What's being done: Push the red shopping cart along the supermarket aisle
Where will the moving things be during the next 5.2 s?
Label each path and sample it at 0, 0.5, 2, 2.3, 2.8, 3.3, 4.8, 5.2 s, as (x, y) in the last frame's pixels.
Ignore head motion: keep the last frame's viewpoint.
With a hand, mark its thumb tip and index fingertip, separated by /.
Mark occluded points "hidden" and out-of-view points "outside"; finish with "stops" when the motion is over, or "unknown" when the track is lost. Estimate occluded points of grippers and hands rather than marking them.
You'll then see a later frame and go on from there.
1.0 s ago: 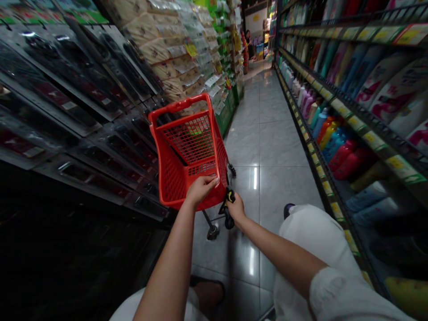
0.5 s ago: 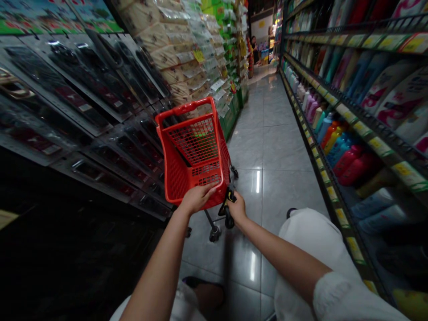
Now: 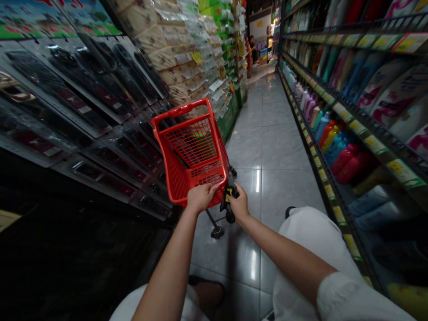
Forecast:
red shopping cart: (192, 160) (195, 158) (198, 158) (202, 155) (206, 154) (204, 155) (190, 163) (191, 162)
dark gray and yellow cloth: (229, 202) (237, 190) (242, 185) (244, 193) (251, 189) (257, 187) (254, 157) (255, 162)
left hand: (218, 185)/(214, 192) (227, 179)/(223, 187) (227, 182)/(225, 185) (234, 177)/(232, 181) (246, 173)/(243, 180) (250, 175)/(245, 186) (251, 173)/(250, 183) (245, 162)/(251, 179)
right hand: (228, 195)/(230, 184) (238, 190)/(238, 180) (240, 180)/(243, 175) (243, 185)/(245, 180) (254, 178)/(253, 176) (257, 180)/(257, 175) (259, 167)/(250, 155) (258, 173)/(250, 157)

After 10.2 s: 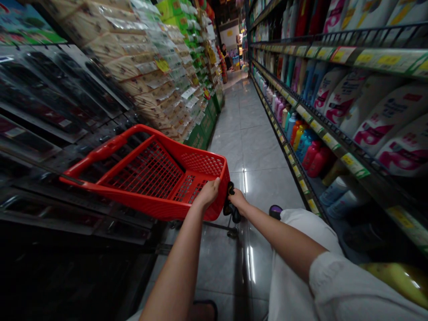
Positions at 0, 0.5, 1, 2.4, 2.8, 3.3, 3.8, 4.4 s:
dark gray and yellow cloth: (231, 203) (229, 203) (228, 201) (222, 211) (223, 211) (224, 212) (221, 216) (229, 190)
left hand: (220, 178)/(221, 190) (221, 177)/(222, 189) (220, 176)/(223, 187) (220, 174)/(222, 186) (220, 175)/(223, 186) (219, 175)/(220, 187) (205, 191)/(198, 202) (208, 191)/(205, 198)
right hand: (228, 195)/(225, 190) (227, 198)/(222, 190) (225, 200)/(222, 189) (222, 202)/(223, 192) (222, 201)/(222, 189) (222, 205)/(222, 193) (218, 207)/(219, 196) (228, 191)/(227, 181)

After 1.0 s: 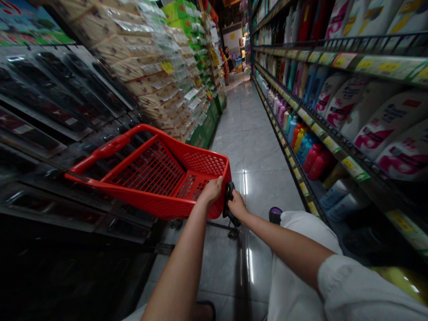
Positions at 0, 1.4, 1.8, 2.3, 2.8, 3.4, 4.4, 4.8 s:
dark gray and yellow cloth: (229, 202) (223, 211) (224, 211) (225, 212) (222, 216) (231, 190) (230, 212) (234, 209)
left hand: (222, 177)/(225, 187) (221, 175)/(223, 187) (222, 175)/(224, 186) (220, 175)/(221, 188) (207, 191)/(200, 201) (210, 191)/(206, 198) (214, 187)/(211, 193) (217, 185)/(214, 191)
right hand: (226, 200)/(223, 189) (223, 202)/(224, 192) (223, 201)/(223, 189) (223, 205)/(223, 193) (220, 207)/(220, 196) (229, 192)/(229, 182) (229, 203)/(231, 196) (232, 199)/(235, 192)

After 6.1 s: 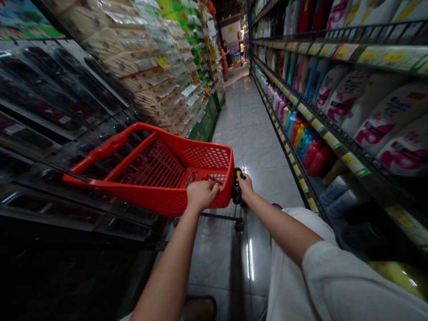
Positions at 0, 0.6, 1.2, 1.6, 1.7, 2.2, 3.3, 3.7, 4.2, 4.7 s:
red shopping cart: (160, 175) (160, 176) (159, 177) (159, 177) (158, 178) (156, 179) (155, 185) (152, 188) (151, 192) (150, 198)
dark gray and yellow cloth: (237, 186) (233, 208) (234, 203) (234, 199) (232, 205) (228, 180) (239, 181) (240, 171) (236, 167) (236, 165)
left hand: (217, 183)/(213, 190) (216, 184)/(213, 190) (220, 180)/(216, 186) (221, 178)/(216, 186) (221, 177)/(216, 185) (210, 188)/(202, 192) (220, 181)/(213, 186) (195, 184)/(190, 189) (201, 180)/(195, 187) (207, 177)/(202, 185)
right hand: (236, 179)/(237, 175) (231, 199)/(232, 194) unknown

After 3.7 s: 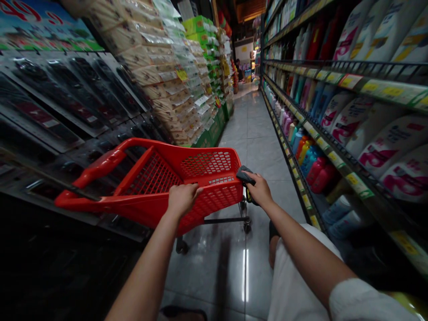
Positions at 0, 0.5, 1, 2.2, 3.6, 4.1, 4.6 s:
red shopping cart: (163, 188) (162, 192) (160, 197) (162, 199) hidden (159, 203) (161, 200)
dark gray and yellow cloth: (245, 180) (242, 176) (242, 174) (249, 179) (249, 178) (231, 188) (246, 192)
left hand: (202, 188)/(197, 192) (209, 185)/(202, 192) (214, 183)/(208, 190) (220, 182)/(215, 194) unknown
right hand: (246, 182)/(241, 172) (244, 183)/(239, 168) (245, 179)/(240, 164) (247, 170)/(247, 169) (248, 170)/(247, 168) (227, 191)/(228, 180) (246, 184)/(246, 179)

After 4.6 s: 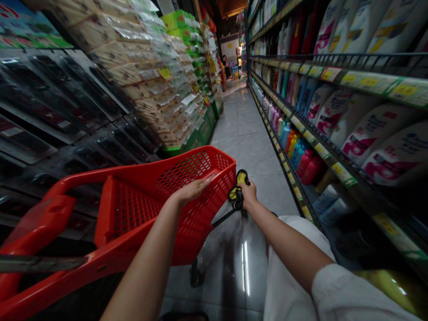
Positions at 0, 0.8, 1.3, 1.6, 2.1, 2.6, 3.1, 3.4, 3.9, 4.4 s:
red shopping cart: (147, 208) (147, 209) (146, 208) (146, 209) (146, 211) (147, 211) (147, 215) (148, 220) (145, 221) (136, 230)
dark gray and yellow cloth: (239, 190) (236, 190) (238, 195) (239, 176) (239, 190) (233, 191) (228, 196) (229, 195) (223, 203) (225, 186)
left hand: (215, 178)/(214, 183) (216, 182)/(217, 185) (216, 183)/(217, 184) (217, 185)/(218, 186) (217, 186)/(217, 188) (217, 185)/(216, 189) (215, 180)/(213, 190) (215, 178)/(214, 188) (212, 178)/(213, 187) (195, 195)/(195, 202)
right hand: (238, 183)/(238, 178) (232, 187)/(233, 183) (236, 192)/(235, 188) (238, 174)/(237, 169) (238, 187)/(235, 183) (230, 185)/(230, 181) (224, 188)/(224, 182) (227, 189)/(228, 180) (219, 199)/(219, 185) (218, 178)/(225, 166)

